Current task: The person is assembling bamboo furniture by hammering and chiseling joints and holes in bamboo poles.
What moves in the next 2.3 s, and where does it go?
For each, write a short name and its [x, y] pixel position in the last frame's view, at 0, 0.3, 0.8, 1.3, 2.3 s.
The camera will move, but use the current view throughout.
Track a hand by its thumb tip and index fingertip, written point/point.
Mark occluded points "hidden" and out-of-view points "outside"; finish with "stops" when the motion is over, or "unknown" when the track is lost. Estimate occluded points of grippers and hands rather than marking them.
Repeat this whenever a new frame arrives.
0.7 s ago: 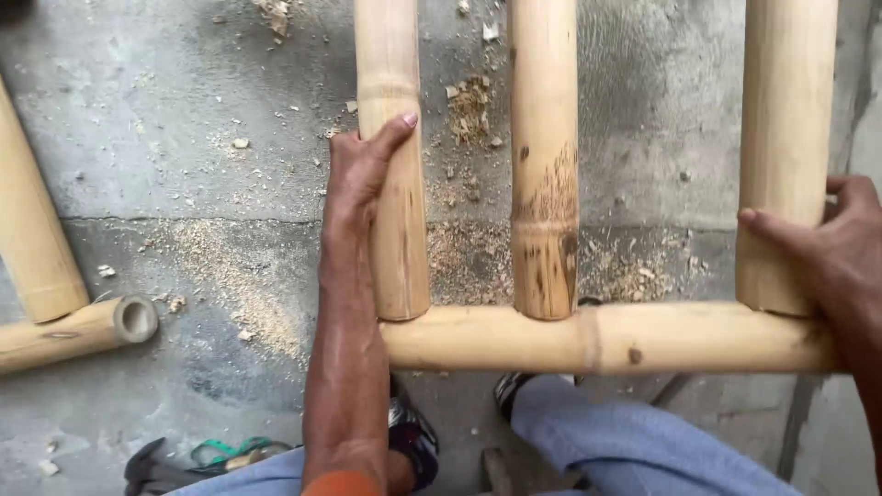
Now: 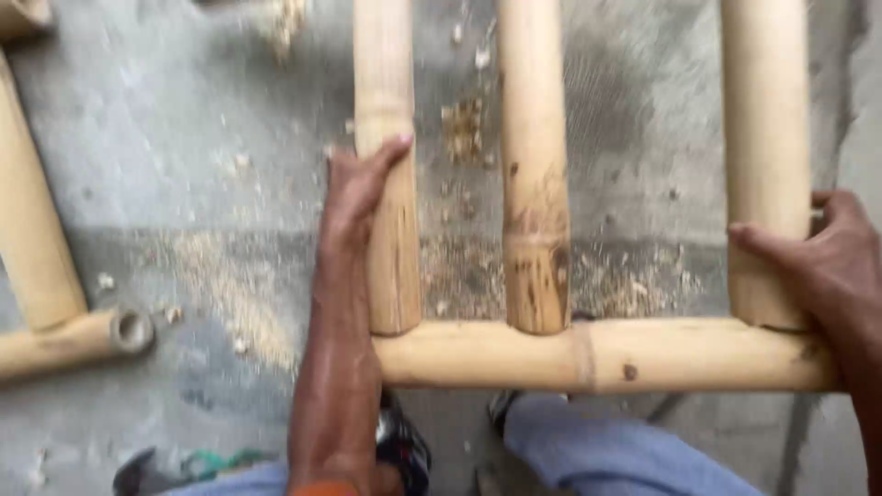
bamboo frame with three parallel poles: [535, 179] [528, 175] [528, 152] [526, 133] [518, 142]
left hand: [409, 138]/[397, 144] [411, 144]/[403, 154] [412, 115]/[401, 130] [395, 102]/[376, 103] [421, 232]/[371, 214]
right hand: [734, 230]/[809, 204] [723, 229]/[797, 201] [717, 229]/[786, 203] [694, 218]/[738, 201] [637, 250]/[688, 222]

